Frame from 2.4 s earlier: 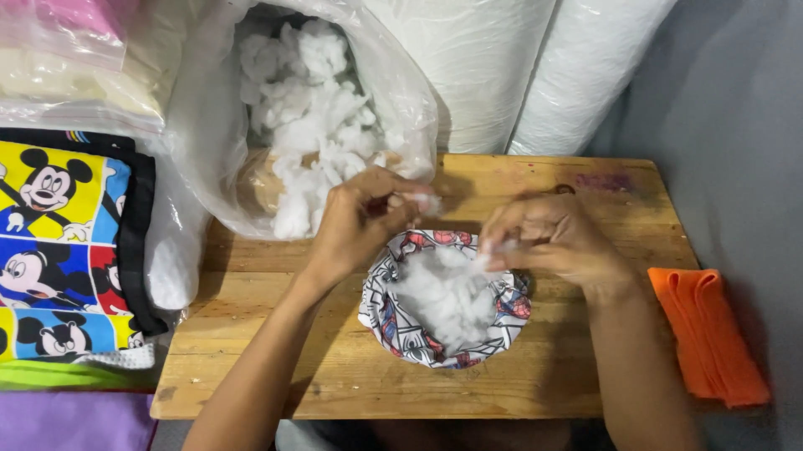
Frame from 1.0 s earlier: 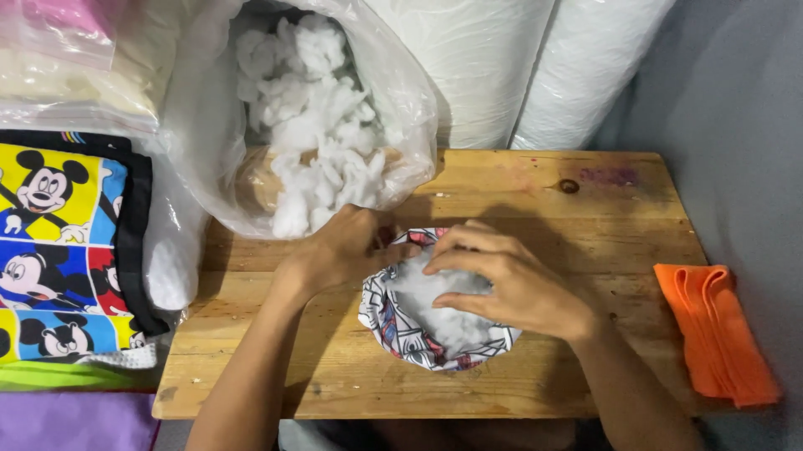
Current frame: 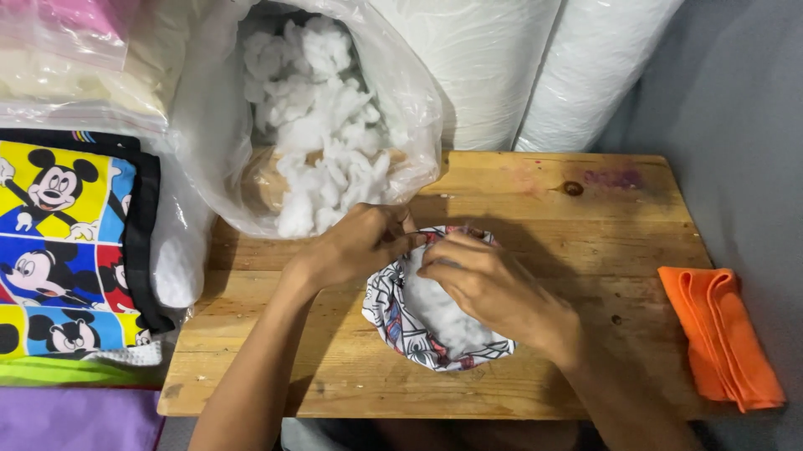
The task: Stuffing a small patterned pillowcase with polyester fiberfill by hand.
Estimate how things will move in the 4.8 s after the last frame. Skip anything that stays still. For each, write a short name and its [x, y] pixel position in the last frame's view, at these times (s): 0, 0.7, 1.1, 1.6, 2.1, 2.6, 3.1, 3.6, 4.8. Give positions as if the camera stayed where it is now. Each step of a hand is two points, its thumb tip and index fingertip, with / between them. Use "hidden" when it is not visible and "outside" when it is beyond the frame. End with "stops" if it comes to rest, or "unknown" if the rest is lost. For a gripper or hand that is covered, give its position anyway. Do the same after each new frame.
tuft of white fiberfill: hidden hidden hidden hidden hidden [283, 130] [335, 149] [434, 217] [477, 206]
left hand: [419, 245]/[400, 254] [417, 247]/[408, 250] [415, 243]/[409, 245] [323, 161]/[311, 138] [327, 194]/[320, 137] [300, 129]/[302, 137] [360, 137]/[360, 167] [431, 237]/[441, 180] [391, 177]/[390, 165]
right hand: [430, 271]/[425, 281] [445, 258]/[430, 266] [449, 259]/[429, 264] [513, 181]/[493, 189] [504, 187]/[489, 194] [500, 190]/[484, 196] [489, 192]/[472, 196] [432, 235]/[429, 190] [543, 200]/[536, 189]

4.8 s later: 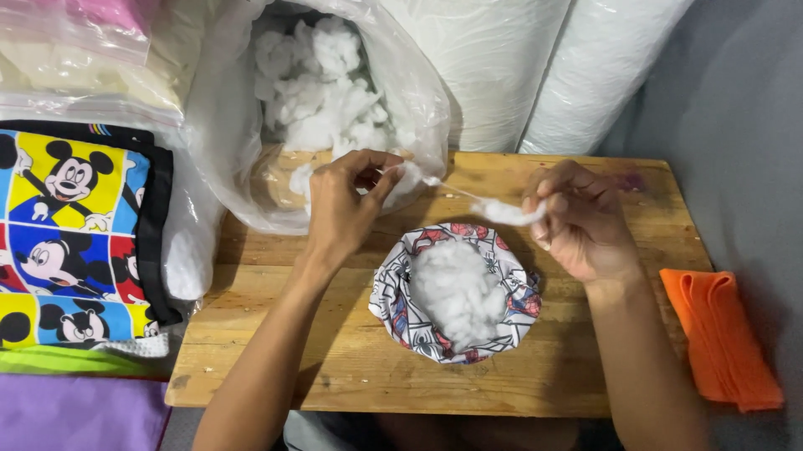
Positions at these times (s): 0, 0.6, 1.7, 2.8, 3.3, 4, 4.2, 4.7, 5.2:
tuft of white fiberfill: [483, 204] [372, 162] [448, 207] [455, 219] [440, 210] [420, 199] [426, 207] [443, 220] [404, 214]
left hand: [399, 176]/[398, 163] [374, 159]/[376, 152] [436, 206]/[434, 177] [444, 227]/[449, 210] [364, 142]/[363, 141] [398, 212]/[425, 188] [421, 216]/[441, 186] [443, 225]/[441, 209] [402, 186]/[429, 209]
right hand: [548, 200]/[540, 189] [444, 273]/[437, 264] [465, 211]/[470, 186] [466, 237]/[464, 206] [470, 293]/[470, 282] [437, 279]/[443, 281] [445, 268]/[446, 264] [456, 233]/[456, 227] [454, 273]/[462, 276]

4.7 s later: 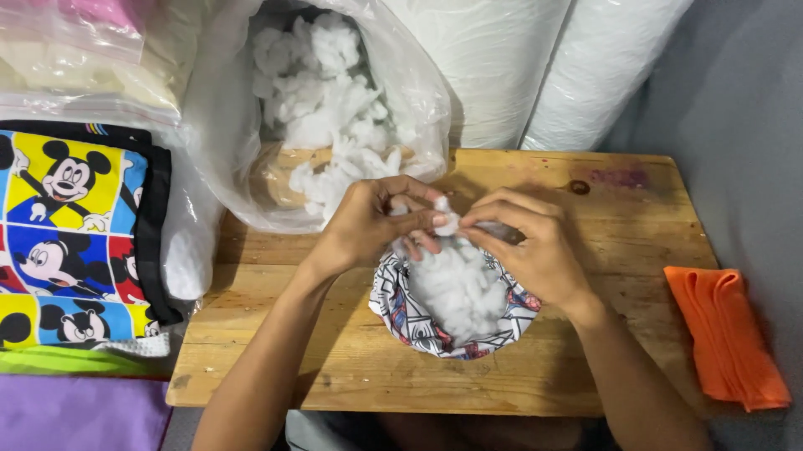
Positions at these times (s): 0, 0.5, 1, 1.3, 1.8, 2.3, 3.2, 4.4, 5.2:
tuft of white fiberfill: [444, 219] [405, 213] [415, 209] [411, 208] [427, 231] [424, 239] [445, 229] hidden hidden
clump of white fiberfill: hidden hidden hidden hidden hidden hidden hidden [342, 195] [381, 189]
left hand: [444, 223]/[442, 207] [402, 185]/[430, 207] [438, 223]/[444, 198] [440, 224]/[438, 203] [444, 248]/[450, 230] [439, 252]/[445, 243] [445, 248]/[455, 221] [371, 226]/[329, 187] [375, 161]/[362, 150]
right hand: [457, 232]/[457, 226] [456, 272]/[463, 275] [466, 264]/[467, 270] [483, 246]/[478, 241] [460, 243]/[458, 242] [495, 239]/[489, 238] [472, 271]/[483, 229] [473, 284]/[468, 285] [432, 247]/[441, 196]

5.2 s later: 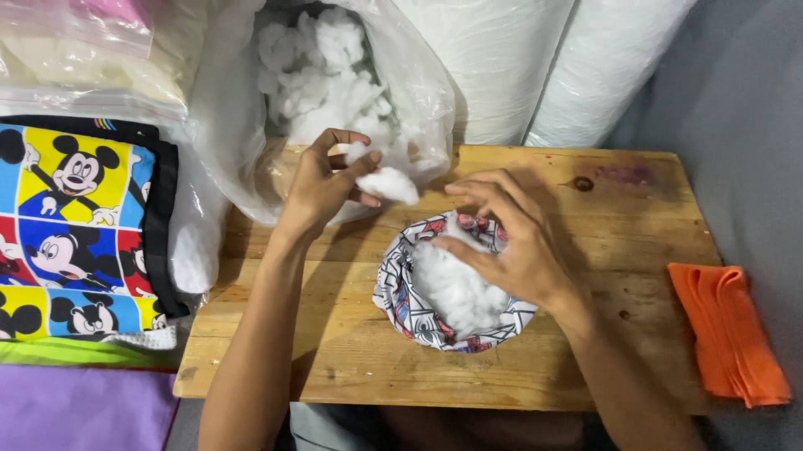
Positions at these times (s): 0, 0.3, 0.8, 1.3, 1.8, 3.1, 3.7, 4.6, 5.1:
clump of white fiberfill: [385, 183] [426, 215] [471, 197] [544, 199] [515, 205] [489, 215] [459, 202] [469, 201] [568, 253]
left hand: [380, 155]/[367, 144] [422, 187]/[413, 181] [385, 150]/[375, 153] [364, 141]/[355, 137] [487, 206]/[488, 189] [492, 227]/[484, 206] [460, 196]/[460, 182] [469, 218]/[459, 189] [404, 149]/[394, 136]
right hand: [436, 240]/[445, 189] [430, 226]/[416, 209] [483, 203]/[475, 180] [564, 188]/[542, 171] [540, 197]/[530, 197] [488, 213]/[490, 192] [495, 208]/[496, 195] [497, 254]/[497, 215] [557, 272]/[558, 255]

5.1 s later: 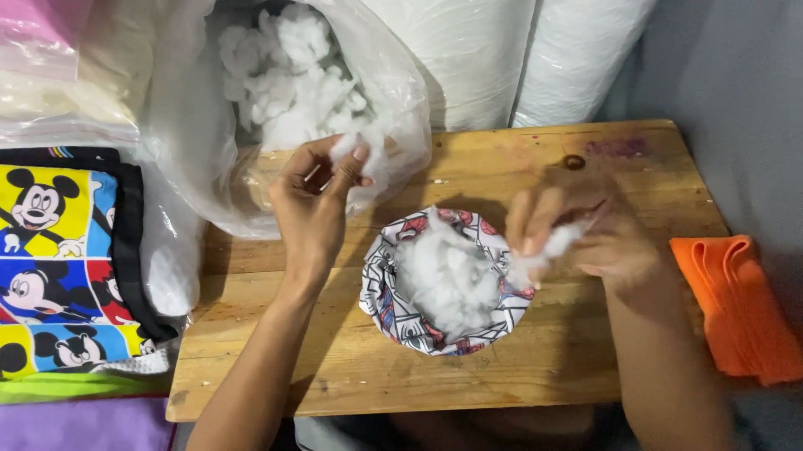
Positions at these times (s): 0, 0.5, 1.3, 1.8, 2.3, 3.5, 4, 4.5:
small Spider-Man patterned pillowcase: [447, 282] [447, 282] [435, 286] [440, 297] [440, 291] [444, 306] [450, 302] [440, 303]
clump of white fiberfill: [546, 251] [458, 280] hidden hidden hidden hidden hidden hidden
left hand: [365, 151]/[354, 138] [434, 280]/[435, 265] [421, 243]/[383, 244] [416, 253]/[406, 255] [421, 245]/[411, 229] [398, 368]/[398, 343] [402, 354]/[408, 336] [409, 370]/[429, 332]
right hand: [536, 272]/[535, 253] [472, 300]/[496, 296] [422, 294]/[414, 270] [408, 303]/[413, 293] [458, 277]/[443, 256] [488, 358]/[477, 317] [512, 345]/[491, 310] [457, 395]/[458, 334]

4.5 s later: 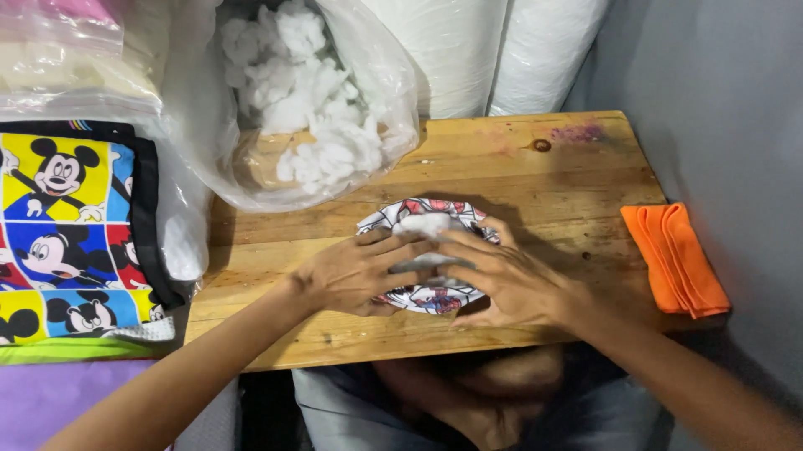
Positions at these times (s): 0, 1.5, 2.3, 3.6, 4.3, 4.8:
left hand: [406, 309]/[424, 274] [417, 308]/[406, 267] [412, 313]/[400, 283] [418, 324]/[414, 296] [411, 317]/[410, 290] [414, 309]/[418, 277]
right hand: [448, 327]/[448, 276] [450, 326]/[473, 277] [436, 317]/[470, 299] [440, 334]/[444, 291] [432, 334]/[454, 285] [448, 321]/[448, 269]

